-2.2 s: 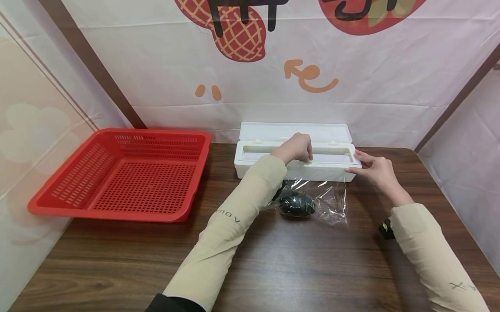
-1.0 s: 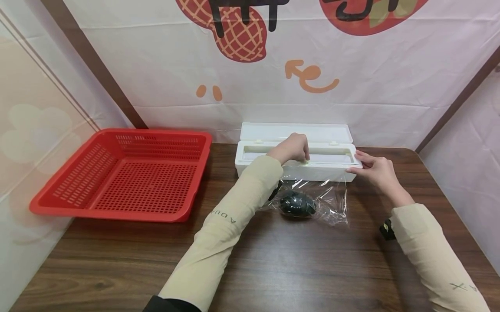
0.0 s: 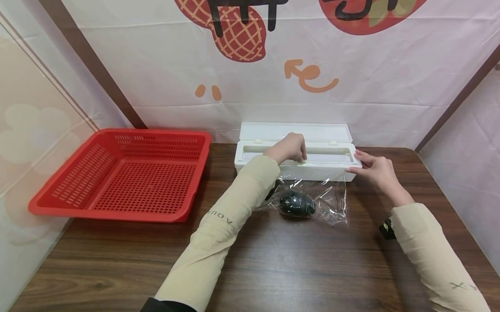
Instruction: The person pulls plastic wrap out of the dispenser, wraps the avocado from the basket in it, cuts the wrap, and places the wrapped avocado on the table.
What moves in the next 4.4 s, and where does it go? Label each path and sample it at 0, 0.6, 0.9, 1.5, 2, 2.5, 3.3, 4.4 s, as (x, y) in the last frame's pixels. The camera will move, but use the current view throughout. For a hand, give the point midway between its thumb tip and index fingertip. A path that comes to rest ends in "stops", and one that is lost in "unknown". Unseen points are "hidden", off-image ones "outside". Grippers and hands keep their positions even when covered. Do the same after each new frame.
small green cutter slider: (302, 162) (300, 161) (299, 161) (297, 162) (293, 161) (290, 161) (285, 161) (280, 160)
left hand: (293, 161) (290, 162) (290, 162) (288, 162) (284, 161) (280, 161) (276, 161) (270, 160)

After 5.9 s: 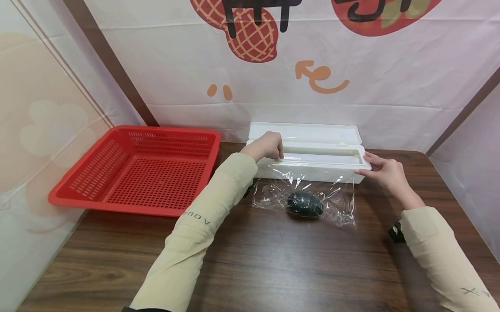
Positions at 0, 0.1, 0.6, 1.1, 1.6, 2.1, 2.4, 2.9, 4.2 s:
small green cutter slider: (280, 159) (280, 160) (278, 159) (276, 159) (274, 159) (272, 159) (272, 159) (269, 159) (264, 158)
left hand: (270, 160) (269, 160) (267, 160) (266, 160) (264, 159) (262, 159) (262, 159) (260, 159) (254, 158)

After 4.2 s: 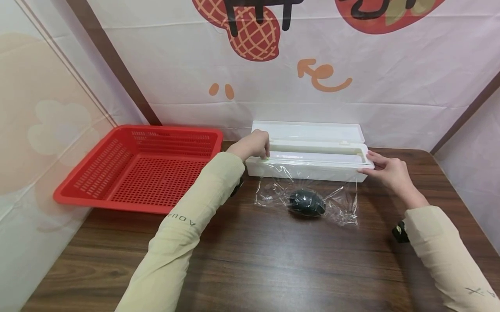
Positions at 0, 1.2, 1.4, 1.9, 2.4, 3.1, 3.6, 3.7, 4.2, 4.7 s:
small green cutter slider: (266, 158) (260, 157) (259, 157) (258, 157) (256, 158) (252, 157) hidden hidden hidden hidden
left hand: (256, 158) (250, 158) (250, 158) (248, 158) (247, 157) (242, 156) (247, 150) (252, 151) (262, 168) (259, 166)

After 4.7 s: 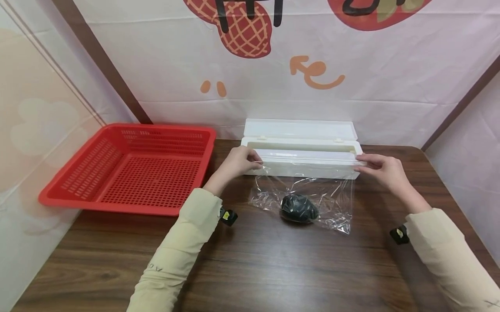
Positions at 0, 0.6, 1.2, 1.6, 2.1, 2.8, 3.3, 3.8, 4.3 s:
clear plastic wrap sheet: (304, 194) (303, 197) (303, 201) (302, 205) stops
left hand: (252, 165) (248, 168) (244, 178) (240, 188) (240, 202) (241, 209) (244, 211) (246, 210) (261, 201)
right hand: (347, 163) (349, 173) (351, 189) (356, 202) (353, 216) (341, 221) (333, 220) (336, 217) (335, 202)

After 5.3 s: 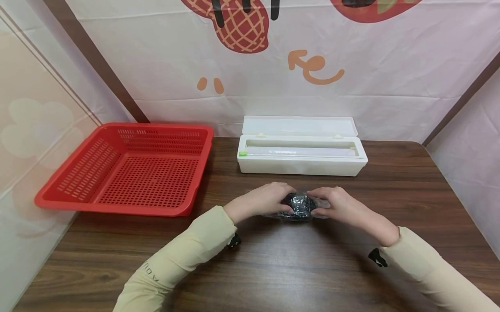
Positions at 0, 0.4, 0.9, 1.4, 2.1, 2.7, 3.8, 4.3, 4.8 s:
dark green avocado: (298, 206) (298, 207) (296, 210) (294, 210) (294, 210) (296, 212) stops
clear plastic wrap sheet: (298, 207) (297, 210) (290, 215) (288, 219) (289, 219) (294, 223) (294, 227) stops
right hand: (299, 202) (299, 202) (296, 199) (294, 193) (296, 206) (295, 205) (294, 203) (295, 201) (294, 197)

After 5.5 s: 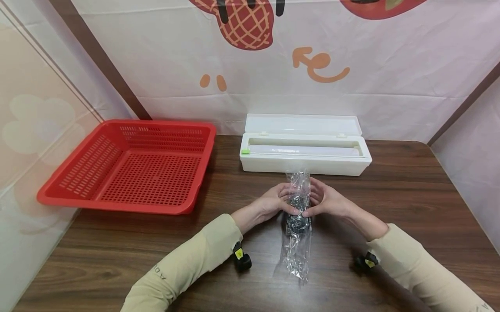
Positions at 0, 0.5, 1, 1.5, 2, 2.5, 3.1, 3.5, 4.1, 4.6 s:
clear plastic wrap sheet: (297, 226) (297, 226) (299, 230) (298, 235) (298, 238) (297, 240) (296, 241) (294, 242) (300, 237) (309, 238)
right hand: (296, 194) (297, 190) (292, 199) (290, 203) (291, 210) (289, 212) (289, 214) (289, 214) (290, 206) (292, 210)

